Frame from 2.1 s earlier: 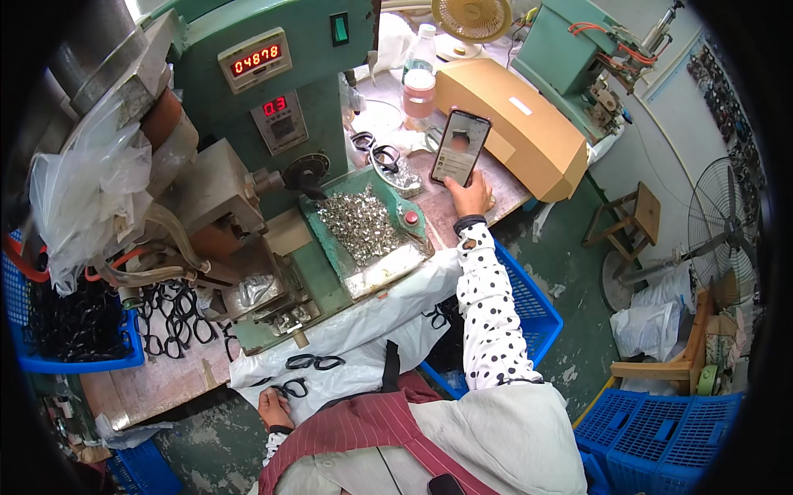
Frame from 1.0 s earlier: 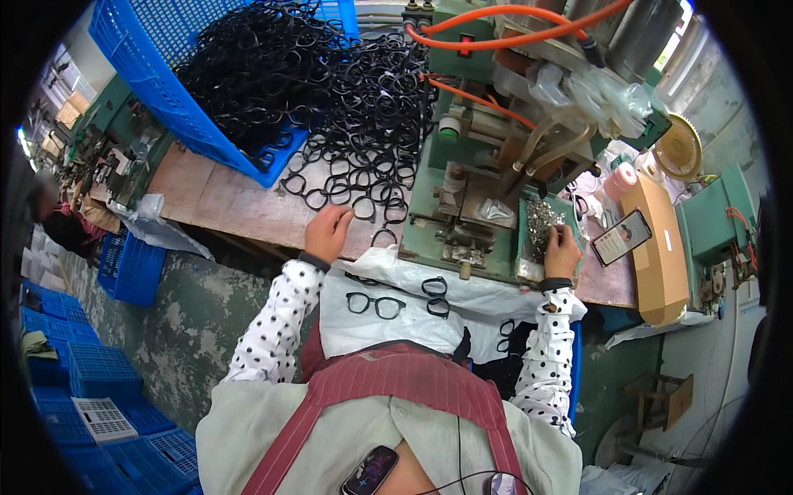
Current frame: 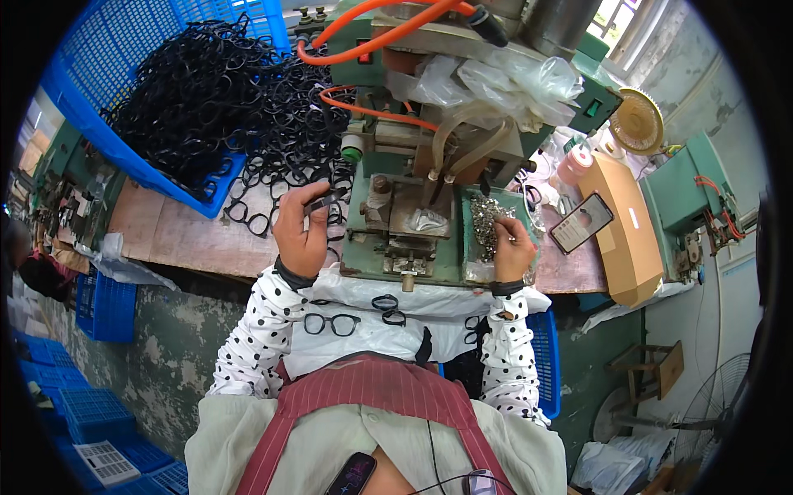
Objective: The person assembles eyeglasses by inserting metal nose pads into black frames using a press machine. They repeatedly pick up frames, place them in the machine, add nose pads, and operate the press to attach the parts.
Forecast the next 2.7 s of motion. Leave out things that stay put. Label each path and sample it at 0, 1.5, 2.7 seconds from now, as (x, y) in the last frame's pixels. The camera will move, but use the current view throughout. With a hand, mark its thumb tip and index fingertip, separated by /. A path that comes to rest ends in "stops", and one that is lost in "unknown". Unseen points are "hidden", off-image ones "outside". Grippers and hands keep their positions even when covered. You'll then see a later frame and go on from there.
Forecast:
black eyeglass frame: (322, 200) (342, 159) (291, 198)
left hand: (318, 202)/(318, 186) (340, 166)/(347, 150) (295, 212)/(301, 198)
right hand: (499, 225)/(500, 219) (478, 219)/(483, 208) (514, 229)/(514, 225)

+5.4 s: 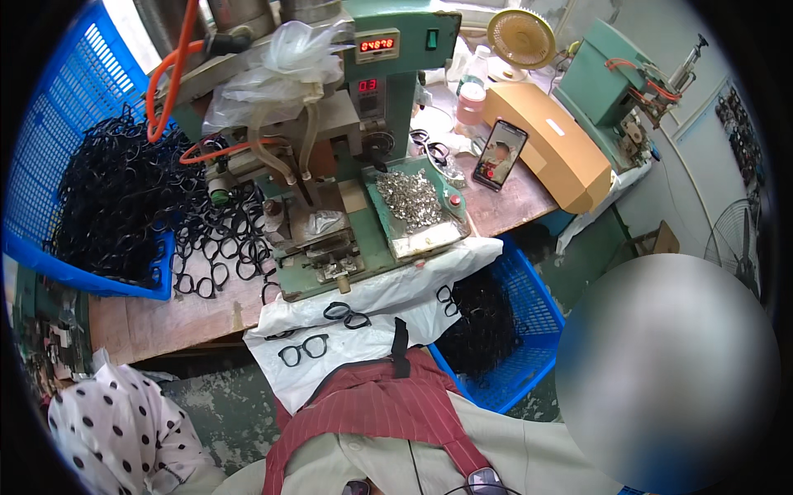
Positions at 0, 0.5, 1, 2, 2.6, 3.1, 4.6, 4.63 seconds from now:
black eyeglass frame: hidden hidden hidden (250, 322) (229, 304) (244, 291) (227, 292) (227, 294)

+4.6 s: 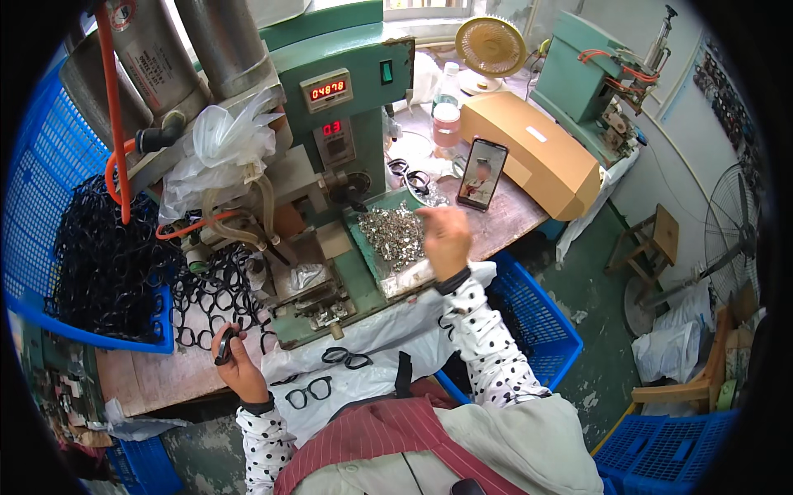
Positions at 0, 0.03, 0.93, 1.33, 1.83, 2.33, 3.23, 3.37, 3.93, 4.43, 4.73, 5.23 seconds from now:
black eyeglass frame: (226, 345) (226, 347) (240, 326) (230, 344) (227, 318) (189, 272) (338, 318) stops
black eyeglass frame: hidden hidden hidden hidden hidden hidden hidden hidden hidden (228, 289) (222, 304) (244, 302)
left hand: (231, 339)/(228, 327) (232, 341)/(228, 329) (243, 325)/(239, 312) (235, 342)/(233, 331) (235, 311)/(227, 295) (207, 274)/(204, 259) (337, 329)/(348, 306) (336, 331)/(347, 307) (283, 309)/(276, 297) (241, 285)/(237, 282) (225, 298)/(226, 299) (239, 308)/(237, 302)
right hand: (427, 222)/(420, 214) (442, 217)/(435, 209) (424, 213)/(418, 205) (492, 224)/(479, 201) (369, 246)/(370, 227) (303, 269)/(316, 232) (429, 215)/(431, 204) (423, 223)/(427, 210) (414, 227)/(412, 221) (416, 226)/(415, 224) (386, 233)/(384, 229) (315, 267)/(324, 239)

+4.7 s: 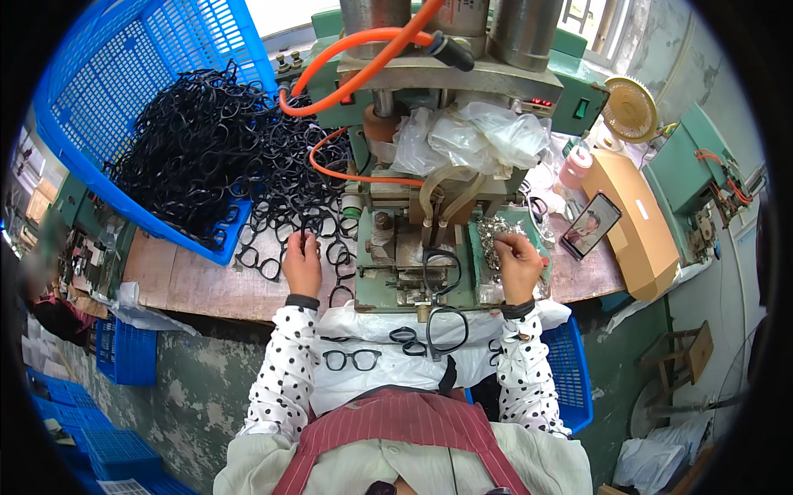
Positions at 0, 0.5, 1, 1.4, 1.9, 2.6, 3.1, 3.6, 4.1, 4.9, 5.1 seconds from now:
black eyeglass frame: (304, 241) (342, 250) (383, 276) (445, 303) (450, 301) (393, 350) stops
black eyeglass frame: hidden hidden hidden hidden hidden (319, 230) (403, 256) (416, 303) (346, 195) stops
left hand: (312, 237)/(312, 238) (341, 254)/(339, 247) (392, 271)/(404, 251) (434, 310)/(462, 296) (439, 334)/(456, 302) (330, 236)/(321, 236) (424, 295)/(437, 276) (416, 316)/(434, 294) (350, 206)/(356, 190) stops
right hand: (499, 243)/(499, 238) (439, 247)/(457, 225) (435, 241)/(459, 218) (518, 240)/(528, 231) (521, 245)/(525, 244) (510, 243)/(509, 235) (454, 249)/(457, 234) (506, 251)/(514, 248) (512, 244)/(514, 241) (444, 247)/(452, 236) (431, 245)/(450, 232)

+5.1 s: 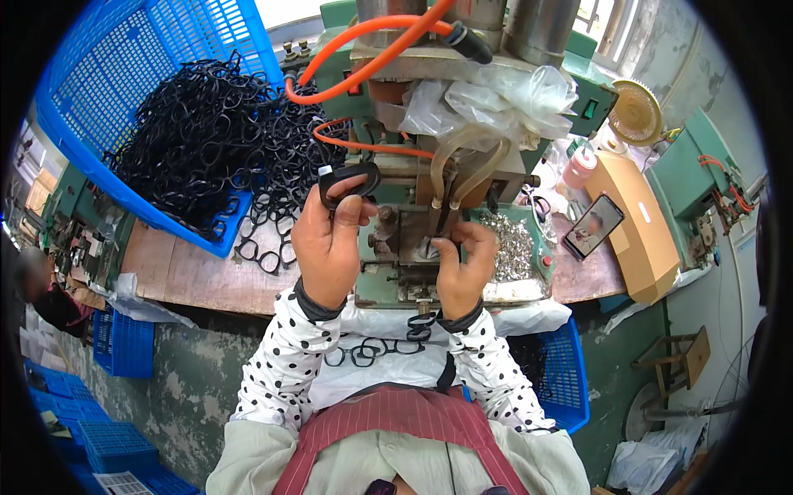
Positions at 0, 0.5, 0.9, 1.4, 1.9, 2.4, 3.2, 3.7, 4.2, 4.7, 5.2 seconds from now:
black eyeglass frame: (349, 182) (447, 307) (447, 298) (449, 301) (449, 301) (449, 301) hidden hidden hidden hidden hidden
black eyeglass frame: hidden hidden hidden hidden (343, 133) (327, 216) (366, 196) (363, 191) (363, 192) (362, 196) (331, 186)
left hand: (351, 196)/(358, 181) (431, 311)/(463, 297) (446, 310)/(471, 293) (354, 187)/(349, 177) (352, 136)/(352, 131) (331, 231)/(331, 224) (363, 208)/(358, 195) (361, 203)/(367, 190) (361, 205)/(364, 190) (358, 208)/(358, 196) (337, 201)/(342, 188)
right hand: (436, 241)/(456, 229) (484, 225)/(499, 211) (527, 243)/(530, 242) (525, 253)/(528, 252) (533, 259)/(535, 255) (515, 252)/(518, 246) (447, 246)/(450, 237) (432, 241)/(452, 219) (449, 243)/(459, 237) (440, 244)/(457, 228) (420, 235)/(443, 226)

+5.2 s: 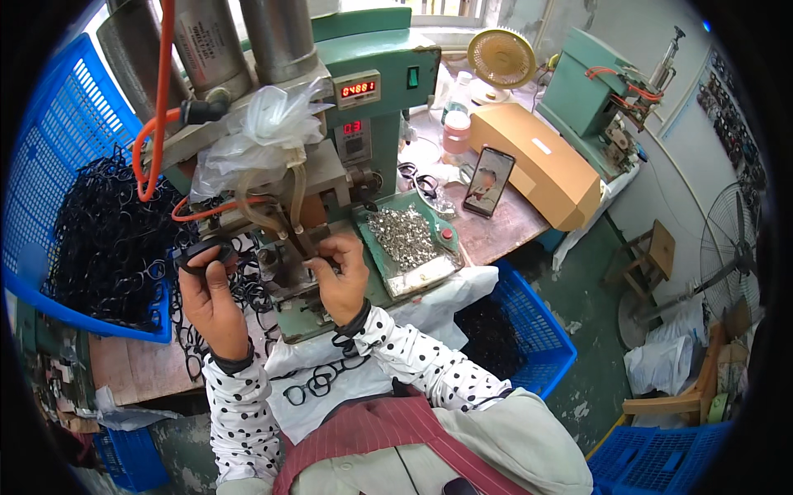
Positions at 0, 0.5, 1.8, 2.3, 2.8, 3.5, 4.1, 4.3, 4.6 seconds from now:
black eyeglass frame: (204, 254) (229, 334) (237, 334) (238, 333) (240, 331) stops
left hand: (214, 265)/(215, 251) (222, 322)/(222, 306) (236, 329)/(236, 319) (238, 327)/(238, 319) stops
right hand: (308, 261)/(322, 246) (453, 217)/(462, 203) (491, 208)/(480, 177) (487, 186)/(481, 152) (488, 204)/(480, 171) (494, 235)/(482, 212) (479, 158)/(494, 144) (480, 155)/(491, 149) (485, 150)/(493, 146)

